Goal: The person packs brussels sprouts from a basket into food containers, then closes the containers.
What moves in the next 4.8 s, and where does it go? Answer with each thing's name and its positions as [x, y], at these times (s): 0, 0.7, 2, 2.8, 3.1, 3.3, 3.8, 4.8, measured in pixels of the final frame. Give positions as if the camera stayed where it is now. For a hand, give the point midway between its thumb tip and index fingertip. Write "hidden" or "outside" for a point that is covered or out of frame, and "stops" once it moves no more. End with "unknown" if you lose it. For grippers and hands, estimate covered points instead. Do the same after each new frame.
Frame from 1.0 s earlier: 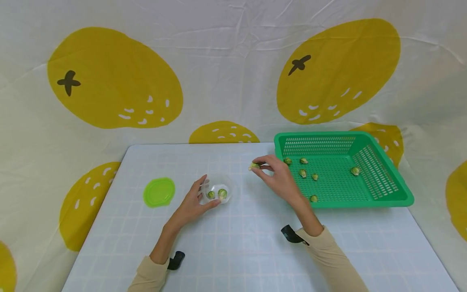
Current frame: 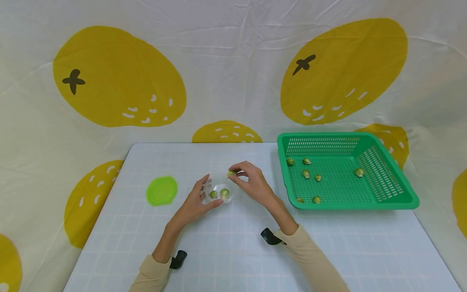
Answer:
brussels sprout: [231, 174] [222, 181] [219, 184] stops
right hand: [228, 176] [218, 183] [214, 186] [215, 187] [216, 187] [217, 188] [224, 185] [250, 170]

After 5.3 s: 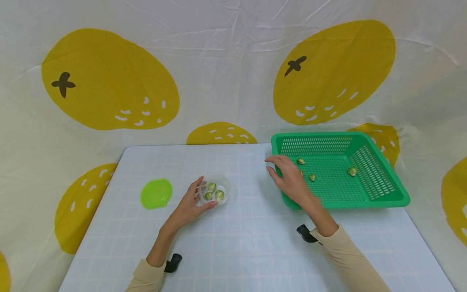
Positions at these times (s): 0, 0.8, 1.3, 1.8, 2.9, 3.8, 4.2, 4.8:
brussels sprout: [311, 199] [311, 199] [311, 199] [311, 199] [310, 198] [305, 184] [302, 178] [297, 173]
right hand: [266, 166] [289, 169] [300, 176] [305, 184] [307, 202] [304, 185] [301, 178] [297, 174]

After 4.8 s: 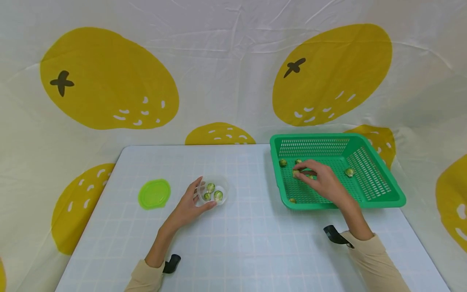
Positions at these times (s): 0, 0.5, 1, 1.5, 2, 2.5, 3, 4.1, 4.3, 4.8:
brussels sprout: [296, 174] [284, 167] [271, 166] [254, 167] [239, 172] [228, 176] [222, 180] [217, 186] stops
right hand: [296, 175] [285, 170] [271, 168] [252, 170] [236, 175] [225, 180] [219, 183] [213, 188] stops

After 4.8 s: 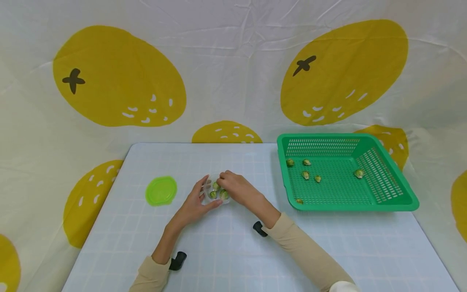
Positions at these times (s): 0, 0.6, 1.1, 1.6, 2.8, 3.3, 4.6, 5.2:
right hand: [220, 187] [220, 190] [222, 189] [231, 183] [269, 167] [286, 168] [294, 190] [294, 199]

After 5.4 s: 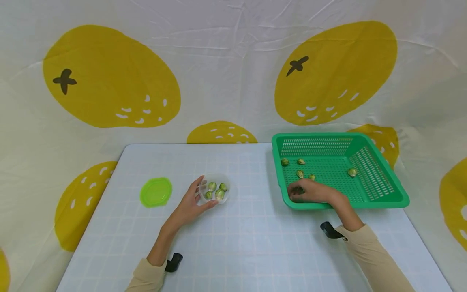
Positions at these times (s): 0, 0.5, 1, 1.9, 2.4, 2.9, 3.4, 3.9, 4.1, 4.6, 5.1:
small brussels sprout: [293, 198] [293, 198] [292, 195] [295, 180] [295, 173] [288, 167] [278, 165] [264, 165] [258, 165] [248, 167] [236, 171]
right hand: [289, 200] [292, 204] [290, 198] [293, 180] [295, 174] [288, 170] [276, 167] [262, 167] [258, 167] [246, 169] [233, 173]

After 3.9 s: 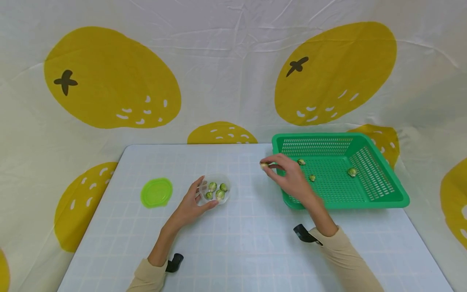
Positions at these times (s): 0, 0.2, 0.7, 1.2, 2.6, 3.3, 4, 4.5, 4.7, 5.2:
small brussels sprout: [264, 165] [259, 165] [249, 167] [236, 171] [215, 185] [212, 192] [212, 195] stops
right hand: [263, 167] [258, 168] [246, 170] [233, 174] [212, 187] [208, 195] [210, 198] [212, 199] [211, 199] [216, 194]

